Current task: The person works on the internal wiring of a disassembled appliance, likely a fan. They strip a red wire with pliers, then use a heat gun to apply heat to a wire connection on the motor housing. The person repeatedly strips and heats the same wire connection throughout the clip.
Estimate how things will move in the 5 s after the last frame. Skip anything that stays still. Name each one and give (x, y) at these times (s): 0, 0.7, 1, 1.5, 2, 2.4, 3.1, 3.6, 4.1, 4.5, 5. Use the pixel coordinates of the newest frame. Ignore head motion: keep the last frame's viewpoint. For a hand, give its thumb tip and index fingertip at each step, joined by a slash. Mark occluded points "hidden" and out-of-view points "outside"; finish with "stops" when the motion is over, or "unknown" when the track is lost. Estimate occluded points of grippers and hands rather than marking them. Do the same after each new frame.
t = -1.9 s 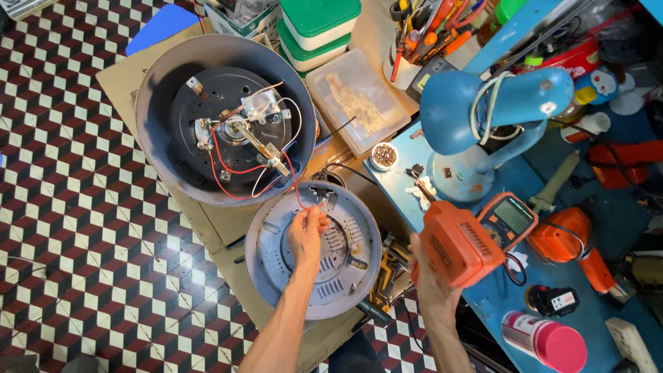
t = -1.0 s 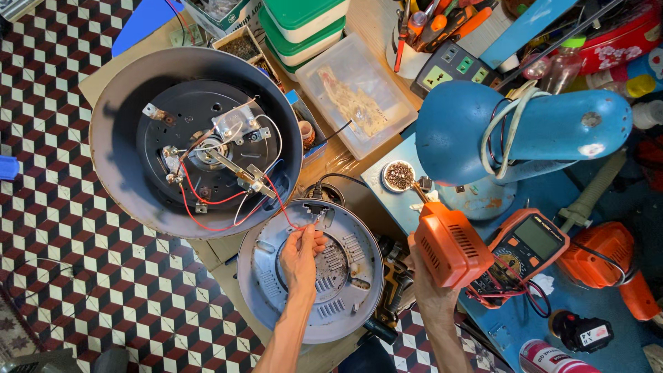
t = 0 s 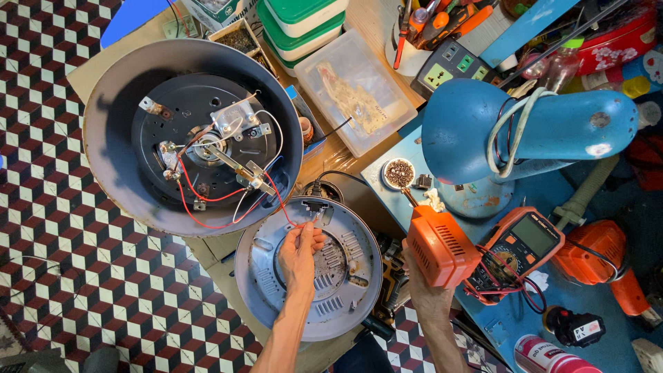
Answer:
orange soldering gun: (442, 247) (447, 240) (448, 238) (447, 238) (438, 240) (443, 237) (440, 229) (446, 234) outside outside outside
red wire: (281, 202) (280, 202) (280, 200) (280, 200) (281, 202) (283, 201) (287, 195) (286, 197) (273, 206) (268, 211) (278, 200)
right hand: (406, 254)/(418, 244) (409, 247)/(426, 235) (409, 244)/(420, 237) (409, 245)/(421, 236) (407, 248)/(421, 238) (406, 244)/(423, 234) (402, 234)/(411, 228) (409, 240)/(416, 234) outside/(480, 366) outside outside

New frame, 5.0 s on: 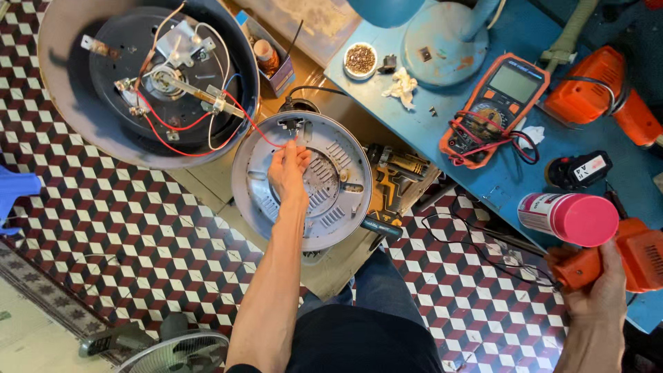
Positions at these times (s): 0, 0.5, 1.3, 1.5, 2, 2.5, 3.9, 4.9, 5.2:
orange soldering gun: (632, 257) (610, 267) stops
blue-handled pliers: (223, 192) (223, 192) (223, 192) (223, 192) (223, 192) (223, 192) (223, 192) (223, 192) (219, 217)
red wire: (254, 125) (256, 123) (263, 105) (266, 100) (270, 101) (272, 108) (285, 101) (305, 93) (300, 89)
left hand: (289, 135)/(294, 139) (293, 135)/(297, 138) (284, 123)/(294, 125) (286, 121)/(295, 123) (291, 125)/(300, 127) (294, 132)/(304, 135) (299, 128)/(309, 130) (309, 126)/(320, 127) (301, 126)/(312, 126)
right hand: (609, 240)/(597, 230) (580, 278)/(551, 284) (379, 213)/(385, 202) (370, 189)/(377, 180) (358, 149)/(362, 140) (350, 168)/(356, 158) (382, 180)/(375, 175) (248, 212)/(251, 221) (247, 228)/(247, 223)

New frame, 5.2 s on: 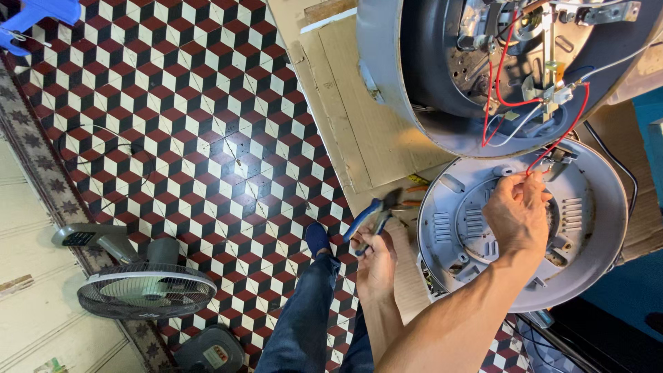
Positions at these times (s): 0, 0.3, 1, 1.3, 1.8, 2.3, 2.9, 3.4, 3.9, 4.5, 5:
blue-handled pliers: (374, 218) (381, 225) (404, 274) (461, 285) (582, 309) outside outside (656, 211) (641, 206) (631, 211) (618, 213)
red wire: (572, 126) (562, 133) (509, 140) (490, 140) (478, 147) (464, 157) (469, 157) (459, 163) (463, 166) (459, 165) (444, 167)
left hand: (539, 168)/(537, 172) (540, 171)/(538, 175) (516, 181)/(515, 184) (505, 182)/(501, 184) (497, 185)/(492, 189) (490, 192)/(483, 196) (494, 192)/(488, 197) (474, 201)/(488, 212) (483, 200)/(485, 207) (479, 199)/(481, 204) (458, 200)/(462, 204)
right hand: (368, 232)/(366, 223) (371, 230)/(362, 226) (392, 319)/(386, 300) (416, 349)/(405, 320) (534, 344)/(496, 294) (585, 311)/(566, 299) (590, 286)/(541, 242) (574, 245)/(521, 225) (561, 234)/(528, 227) (556, 235)/(522, 223) (547, 235)/(516, 222)

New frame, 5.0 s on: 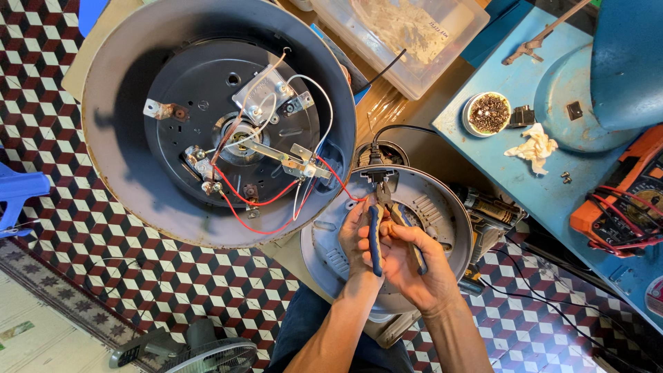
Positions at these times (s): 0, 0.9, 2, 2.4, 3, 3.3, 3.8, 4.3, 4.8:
red wire: (339, 180) (340, 179) (336, 181) (335, 181) (337, 185) (334, 187) stops
left hand: (361, 204)/(371, 202) (360, 205)/(371, 200) (361, 202)/(374, 204) (361, 200)/(361, 216) (363, 202)/(376, 215) (366, 202)/(375, 216) (362, 205)/(369, 204) (363, 203)/(376, 207) (365, 203)/(375, 209)
right hand: (399, 227)/(376, 224) (394, 225)/(379, 231) (398, 226)/(390, 236) (399, 229)/(382, 236) (402, 233)/(391, 244) (403, 233)/(389, 240) (395, 237)/(379, 243) (396, 230)/(382, 240) (397, 228)/(386, 239)

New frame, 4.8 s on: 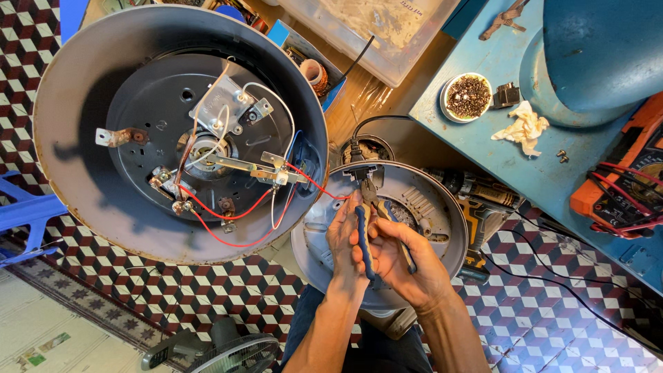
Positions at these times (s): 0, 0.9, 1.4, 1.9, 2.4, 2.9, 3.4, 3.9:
blue-handled pliers: (376, 219) (371, 217) (371, 215) (378, 215) (374, 216) (371, 215) (374, 220) (402, 217)
red wire: (316, 185) (315, 186) (317, 186) (317, 187) (318, 185) (319, 183) (326, 182) (339, 171)
left hand: (353, 196)/(365, 201) (351, 198)/(362, 203) (351, 200)/(363, 199) (354, 197)/(368, 206) (353, 197)/(365, 202) (348, 198)/(364, 209) (353, 194)/(369, 197) (361, 188)/(372, 187)
right hand: (386, 220)/(376, 233) (382, 219)/(369, 233) (383, 205)/(366, 223) (389, 212)/(373, 216) (382, 220)/(372, 231) (381, 218)/(365, 223) (382, 225)/(368, 236) (403, 237)/(390, 239)

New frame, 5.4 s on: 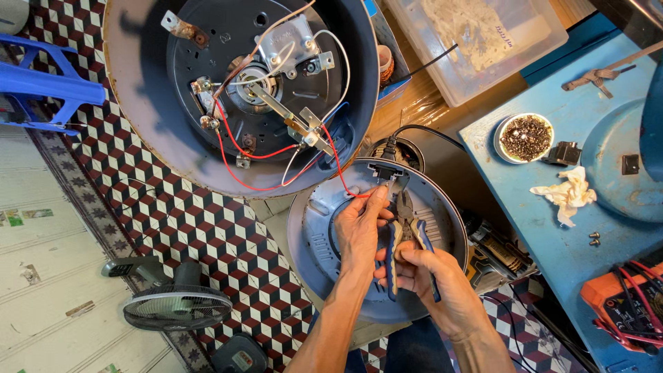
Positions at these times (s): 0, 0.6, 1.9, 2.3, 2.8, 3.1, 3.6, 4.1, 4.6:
left hand: (382, 190)/(386, 193) (388, 194)/(388, 192) (376, 188)/(382, 195) (379, 191)/(382, 198) (380, 190)/(382, 199) (379, 188)/(380, 204) (378, 188)/(385, 195) (376, 186)/(373, 208) (374, 187)/(380, 195)
right hand: (409, 246)/(393, 253) (418, 247)/(403, 251) (409, 254)/(393, 254) (410, 250)/(393, 253) (413, 246)/(397, 248) (415, 237)/(391, 241) (417, 241)/(395, 246) (419, 233)/(397, 244) (424, 231)/(398, 237)

